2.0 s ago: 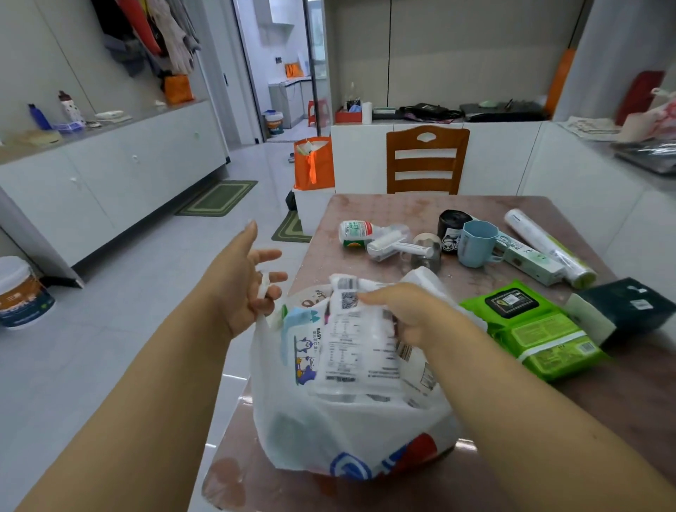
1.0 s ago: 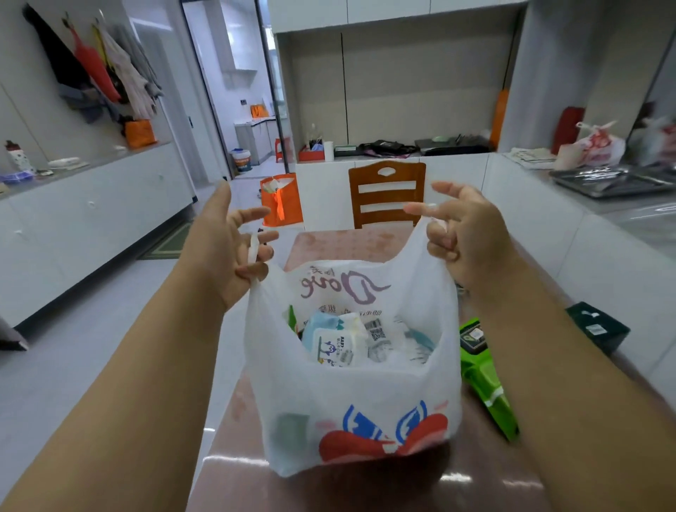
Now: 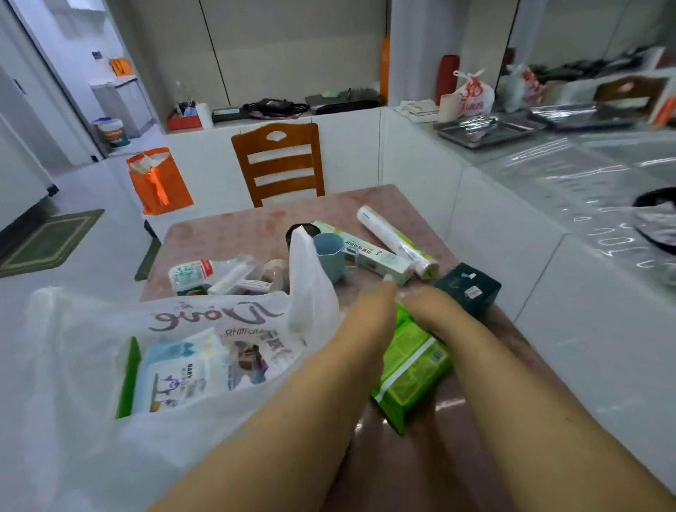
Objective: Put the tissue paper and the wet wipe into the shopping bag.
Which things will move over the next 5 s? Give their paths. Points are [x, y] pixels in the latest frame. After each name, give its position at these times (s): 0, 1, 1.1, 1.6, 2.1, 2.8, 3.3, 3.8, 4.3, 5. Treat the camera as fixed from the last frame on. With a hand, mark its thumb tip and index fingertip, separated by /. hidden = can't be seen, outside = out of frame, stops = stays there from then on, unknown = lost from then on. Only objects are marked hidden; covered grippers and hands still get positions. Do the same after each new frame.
white plastic shopping bag with cartoon face: [169, 412] [169, 412] [169, 412] [169, 412] [169, 412] [246, 412] [242, 421] [249, 412] [249, 421] [265, 403]
bright green wet wipe pack: [410, 364] [366, 320] [364, 322] [399, 265] [371, 180] [254, 303] [242, 352] [247, 360] stops
left hand: [394, 284]/[401, 296] [346, 308]/[344, 338] [346, 307]/[344, 336] [376, 246]/[394, 255] [336, 161]/[377, 184] [71, 288]/[90, 280] outside/[52, 262] outside/[40, 286] outside/[56, 282] [70, 146]/[46, 183]
right hand: [399, 294]/[407, 301] [359, 287]/[365, 296] [356, 285]/[363, 294] [391, 224]/[404, 231] [360, 169]/[406, 164] [202, 311]/[267, 236] [231, 348]/[251, 330] [255, 302]/[263, 284] [250, 329]/[223, 297] [182, 181]/[192, 177]

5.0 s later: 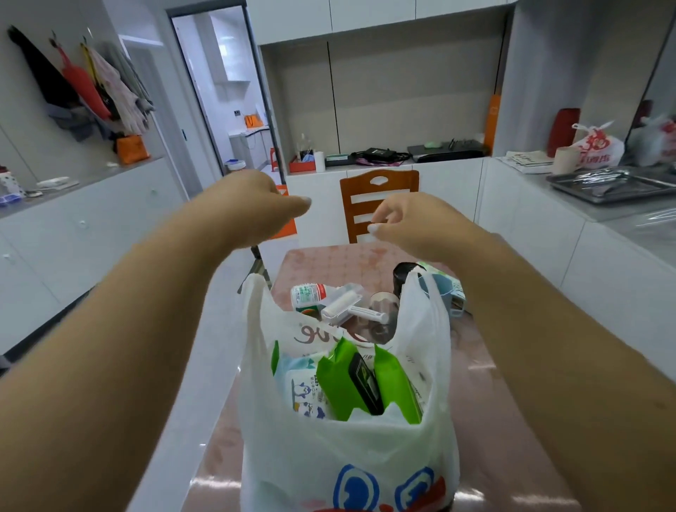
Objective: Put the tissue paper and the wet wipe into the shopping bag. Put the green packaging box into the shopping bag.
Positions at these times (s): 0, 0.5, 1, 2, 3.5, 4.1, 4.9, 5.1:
white bottle with green cap: [312, 297] [312, 297] [317, 292] [280, 214] [321, 367] [376, 332] stops
black roll of garbage bags: [406, 278] [406, 278] [399, 283] [361, 208] [383, 356] [347, 366] [458, 405] [458, 405]
left hand: [309, 195]/[283, 217] [314, 261]/[309, 267] [312, 305]/[303, 280] [288, 227]/[280, 229] [328, 405]/[296, 354] [252, 286]/[262, 304] [242, 282]/[245, 291] [252, 272]/[255, 282]
right hand: [366, 223]/[367, 220] [379, 266]/[381, 256] [381, 272]/[388, 257] [356, 199]/[357, 166] [368, 333]/[379, 312] [326, 350]/[339, 305] [405, 306]/[424, 284] [403, 276]/[402, 282]

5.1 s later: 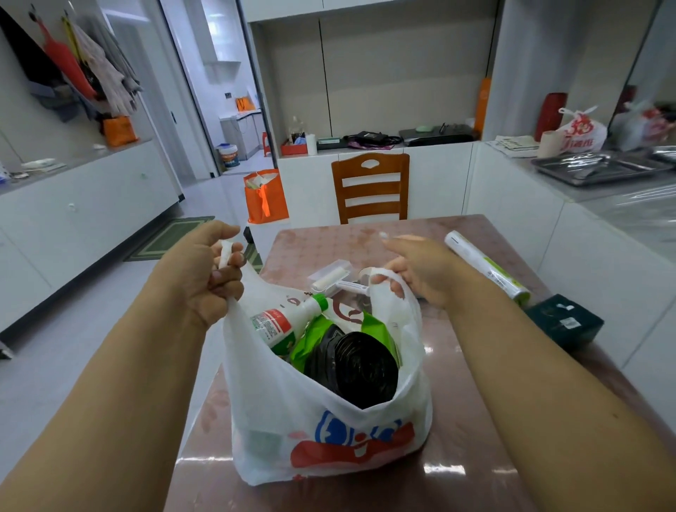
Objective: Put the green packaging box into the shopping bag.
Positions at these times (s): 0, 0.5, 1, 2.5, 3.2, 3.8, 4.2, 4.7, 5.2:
white plastic shopping bag with cartoon face: [330, 406] [382, 353] [390, 362] [427, 353] [412, 363] [406, 356] [418, 314] stops
dark green and white tissue pack: [564, 322] [564, 322] [564, 322] [477, 197] [433, 303] [454, 301] [441, 305] stops
left hand: [240, 232]/[244, 243] [280, 194]/[284, 203] [331, 228]/[328, 251] [449, 187]/[452, 205] [446, 314]/[444, 272] [458, 280]/[448, 280] [399, 161]/[398, 172] [355, 231]/[346, 227] [379, 276]/[373, 273]
right hand: [380, 239]/[380, 246] [518, 119]/[485, 149] [497, 190]/[490, 212] [479, 185]/[488, 174] [575, 155]/[507, 179] [572, 160]/[492, 193] [527, 129]/[480, 186] [400, 214]/[409, 224] [409, 278]/[400, 254]

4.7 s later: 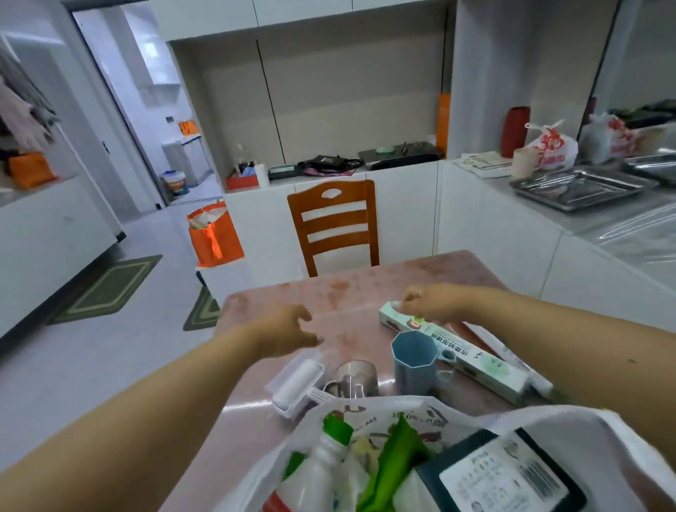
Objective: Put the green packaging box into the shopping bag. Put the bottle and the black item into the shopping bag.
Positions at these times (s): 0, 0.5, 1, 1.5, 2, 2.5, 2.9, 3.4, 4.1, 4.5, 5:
white plastic shopping bag with cartoon face: [433, 464] [433, 464] [433, 464] [433, 464] outside outside outside outside [428, 491] stops
translucent grey cup: [357, 382] [365, 390] [377, 306] [407, 336] outside outside stops
light blue octagonal cup: [415, 362] [406, 361] [421, 336] [557, 436] outside [400, 471] [377, 478] stops
white lint roller: [298, 384] [298, 384] [298, 384] [298, 384] [298, 384] [298, 384] [298, 384] [298, 384] [298, 384] [311, 382] [308, 310]
left hand: [327, 338]/[313, 322] [366, 375]/[357, 366] [376, 290]/[383, 288] [292, 492]/[272, 451] outside/[262, 483] [233, 443]/[230, 389] [210, 437]/[224, 394] [249, 428]/[269, 413] [309, 375]/[289, 366] [316, 413]/[293, 385] [312, 319]/[267, 312]
right hand: [390, 302]/[401, 306] [410, 379]/[389, 335] [413, 335]/[389, 296] [527, 360]/[452, 285] outside [405, 494]/[364, 381] [415, 497]/[338, 426] [349, 447]/[352, 425] [351, 282]/[370, 300] [391, 286]/[395, 310] [502, 308]/[481, 341]

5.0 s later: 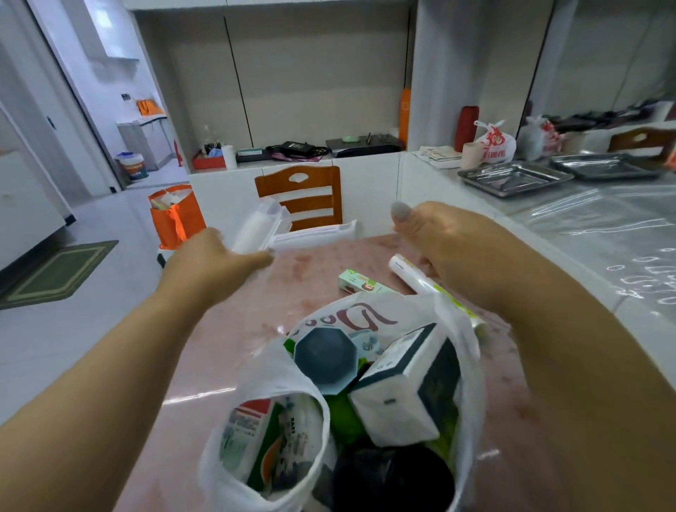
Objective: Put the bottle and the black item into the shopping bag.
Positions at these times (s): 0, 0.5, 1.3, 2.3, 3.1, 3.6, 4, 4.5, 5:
white plastic shopping bag with cartoon face: [343, 422] [370, 510] [385, 506] [363, 495] [368, 476] [346, 417] [347, 421] [361, 395] [361, 395]
white lint roller: [269, 232] [368, 319] [483, 424] [488, 472] [474, 415] stops
left hand: [274, 252]/[235, 249] [383, 335]/[329, 299] [472, 418]/[434, 427] [450, 415]/[414, 382] [285, 408]/[231, 334] [179, 216]/[186, 181] [241, 245]/[241, 247] [220, 191]/[217, 235] [325, 217]/[321, 237]
right hand: [387, 195]/[388, 239] [595, 223]/[497, 267] [609, 218]/[497, 257] [603, 215]/[469, 264] [497, 221]/[435, 278] [638, 95]/[514, 146] [506, 181]/[440, 224] [477, 155]/[458, 218] [406, 221]/[413, 247]

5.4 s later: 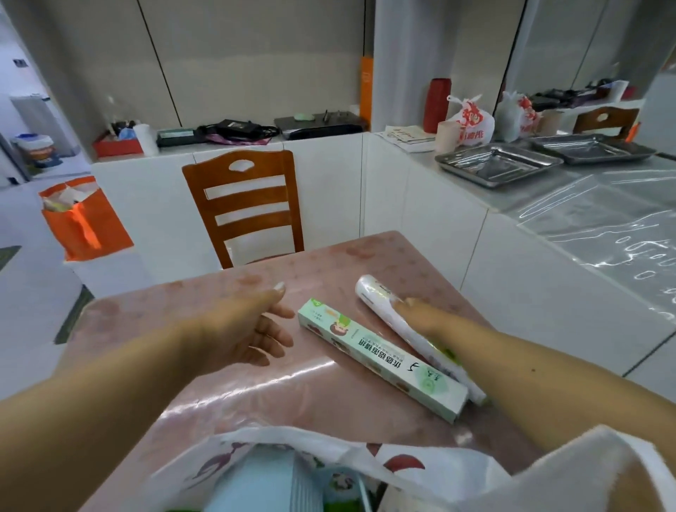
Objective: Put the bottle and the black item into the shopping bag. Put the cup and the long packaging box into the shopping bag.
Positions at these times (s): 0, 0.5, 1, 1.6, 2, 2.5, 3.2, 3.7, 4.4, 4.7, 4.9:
white plastic shopping bag with cartoon face: [401, 480] [401, 480] [401, 480] [401, 480] outside outside outside outside outside outside outside
long pale green box: [380, 358] [357, 372] [362, 254] hidden hidden outside outside outside outside [325, 449] [278, 440]
white plastic wrap roll: [419, 338] [358, 332] [392, 248] [344, 339] outside [257, 505] [342, 488] [344, 444] [344, 444] hidden hidden
left hand: [282, 287]/[291, 321] [276, 302]/[286, 333] [239, 295]/[251, 318] unknown
right hand: [387, 298]/[402, 304] [332, 376]/[357, 309] [341, 251]/[355, 205] unknown

